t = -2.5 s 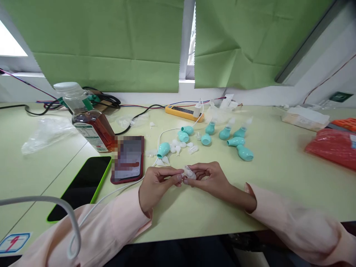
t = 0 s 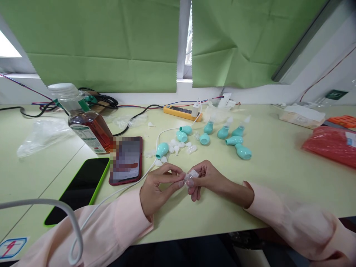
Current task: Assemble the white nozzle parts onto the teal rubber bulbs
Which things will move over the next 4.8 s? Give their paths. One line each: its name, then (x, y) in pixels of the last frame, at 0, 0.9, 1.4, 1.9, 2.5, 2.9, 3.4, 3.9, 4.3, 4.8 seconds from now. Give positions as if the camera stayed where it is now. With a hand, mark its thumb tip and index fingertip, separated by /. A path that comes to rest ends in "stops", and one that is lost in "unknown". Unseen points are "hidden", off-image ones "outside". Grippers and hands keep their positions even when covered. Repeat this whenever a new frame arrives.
clear plastic connector tube: (191, 177) (191, 176) (189, 181) (191, 189) (189, 185) (189, 190) (196, 171) (193, 167) (191, 163) (190, 180)
teal rubber bulb: (162, 150) (162, 150) (162, 150) (162, 150) (162, 150) (162, 150) (162, 150) (162, 149) (170, 154) (174, 171)
left hand: (183, 182)/(191, 179) (176, 185)/(191, 173) (183, 180)/(189, 171) (187, 183)/(185, 177) (187, 185)/(187, 180) (189, 190)/(186, 184) (172, 167)/(177, 158) (162, 157)/(163, 146) (167, 162)/(169, 154) (178, 173)/(181, 161)
right hand: (189, 185)/(186, 187) (188, 189)/(185, 186) (185, 187)/(182, 181) (187, 189)/(184, 182) (187, 190)/(182, 180) (187, 192)/(181, 184) (188, 174)/(189, 173) unknown

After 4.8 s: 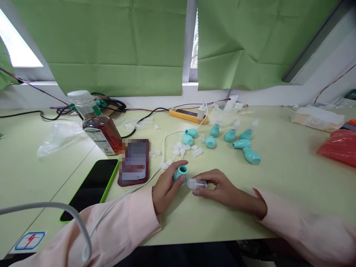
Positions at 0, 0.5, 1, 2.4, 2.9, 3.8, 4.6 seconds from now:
clear plastic connector tube: (196, 184) (200, 181) (198, 185) (194, 183) (193, 180) stops
teal rubber bulb: (180, 174) (178, 183) (178, 185) (179, 189) (177, 184) (175, 184) (173, 184)
white cone nozzle tip: hidden hidden hidden hidden hidden (194, 154) (200, 175)
left hand: (185, 176)/(187, 164) (193, 191)/(187, 181) (193, 194)/(188, 181) (190, 191)/(188, 183) (189, 185)/(189, 177) stops
right hand: (194, 189)/(195, 191) (202, 190)/(194, 181) (202, 192)/(192, 181) (193, 181)/(191, 192) (195, 155)/(185, 146) (193, 158)/(190, 159) (207, 179)/(203, 171)

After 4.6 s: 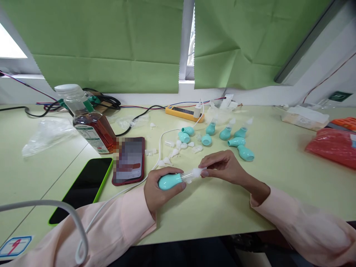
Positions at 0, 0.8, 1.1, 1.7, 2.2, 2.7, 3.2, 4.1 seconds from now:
clear plastic connector tube: (187, 177) (185, 179) (186, 180) (190, 175) (228, 134) (222, 136) stops
teal rubber bulb: (169, 182) (169, 184) (169, 185) (175, 183) (223, 141) (218, 143) stops
white cone nozzle tip: (196, 173) (193, 177) (194, 178) (198, 170) (232, 128) (226, 130) stops
clear plastic connector tube: (199, 136) (199, 136) (199, 136) (199, 136) (199, 136) (199, 136) (192, 149) (177, 173)
left hand: (186, 185)/(184, 176) (186, 186)/(184, 177) (187, 188)/(185, 179) (187, 184)/(187, 172) (180, 177)/(185, 174) (178, 177)/(184, 177) (178, 178)/(184, 180) (181, 175)/(179, 170)
right hand: (203, 177)/(199, 169) (200, 183)/(197, 177) (201, 184)/(199, 180) (203, 170)/(201, 166) (233, 124)/(233, 125) (222, 131)/(224, 123) (197, 153)/(189, 139) (185, 175)/(180, 160)

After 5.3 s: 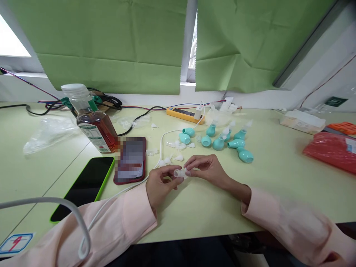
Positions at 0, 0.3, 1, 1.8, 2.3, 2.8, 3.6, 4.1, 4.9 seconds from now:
clear plastic connector tube: (180, 174) (180, 174) (179, 174) (182, 176) (184, 179) (185, 178) (184, 173) (185, 174) (194, 158)
left hand: (184, 178)/(182, 168) (185, 179)/(184, 169) (185, 177)/(183, 168) (186, 181)/(186, 172) (186, 184)/(189, 176) (188, 183)/(188, 173) (185, 180)/(186, 170) (182, 181)/(186, 169) (175, 169)/(180, 160)
right hand: (188, 175)/(186, 170) (187, 177)/(185, 172) (186, 176)/(181, 170) (188, 176)/(186, 173) (187, 179)/(183, 181) (190, 168)/(184, 181) (190, 176)/(182, 171) (190, 182)/(185, 169) (191, 160)/(191, 159)

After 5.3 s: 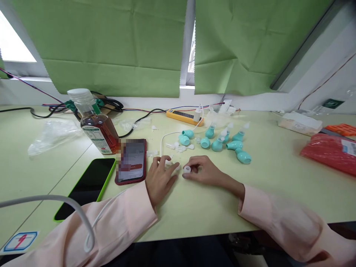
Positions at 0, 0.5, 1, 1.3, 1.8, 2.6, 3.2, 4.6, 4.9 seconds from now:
clear plastic connector tube: (187, 170) (184, 172) (178, 169) (178, 169) (176, 170) (175, 169) (177, 171) (179, 176) (179, 177)
teal rubber bulb: (205, 142) (205, 142) (205, 142) (204, 140) (197, 141) (198, 161) (198, 162) (196, 168) (196, 170)
left hand: (175, 173)/(180, 164) (179, 175)/(184, 169) (178, 172)/(182, 162) (179, 174)/(181, 164) (179, 173)/(179, 163) (179, 173)/(179, 165) (180, 175)/(180, 169) (182, 180)/(184, 172) (182, 181)/(184, 173)
right hand: (184, 175)/(186, 173) (188, 180)/(178, 167) (209, 148)/(199, 145) (208, 147)/(202, 147) (202, 152)/(197, 151) (199, 168)/(196, 158) (201, 175)/(197, 157) (199, 174)/(191, 161) (196, 170)/(190, 163)

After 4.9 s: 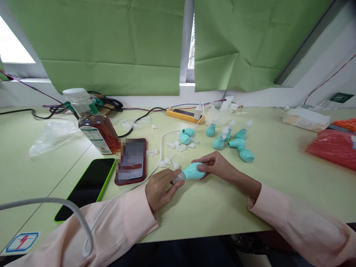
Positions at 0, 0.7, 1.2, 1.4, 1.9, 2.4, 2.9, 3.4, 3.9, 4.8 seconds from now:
clear plastic connector tube: (179, 177) (180, 179) (171, 164) (175, 166) (174, 170) (181, 179) (181, 181) (182, 184) (182, 181) hidden
teal rubber bulb: (195, 171) (196, 174) (174, 178) (175, 184) (167, 189) (170, 184) (172, 185) (173, 189) (173, 187) (213, 149)
white cone nozzle tip: (191, 145) (191, 145) (191, 145) (191, 145) (195, 150) (190, 176) (189, 178) (189, 182) (190, 179) (219, 134)
left hand: (182, 181)/(184, 173) (184, 183)/(186, 174) (176, 166)/(175, 162) (177, 164)/(181, 164) (180, 172)/(182, 169) (187, 185)/(187, 176) (188, 186)/(188, 182) (186, 188)/(185, 187) (189, 187)/(191, 182) (174, 171)/(178, 167)
right hand: (197, 169)/(190, 163) (195, 160)/(195, 178) (193, 163)/(190, 156) (193, 154)/(191, 143) (194, 153)/(193, 151) (196, 180)/(190, 171) (196, 183)/(187, 178) (195, 186)/(187, 184) (194, 185)/(187, 179) (217, 131)/(220, 126)

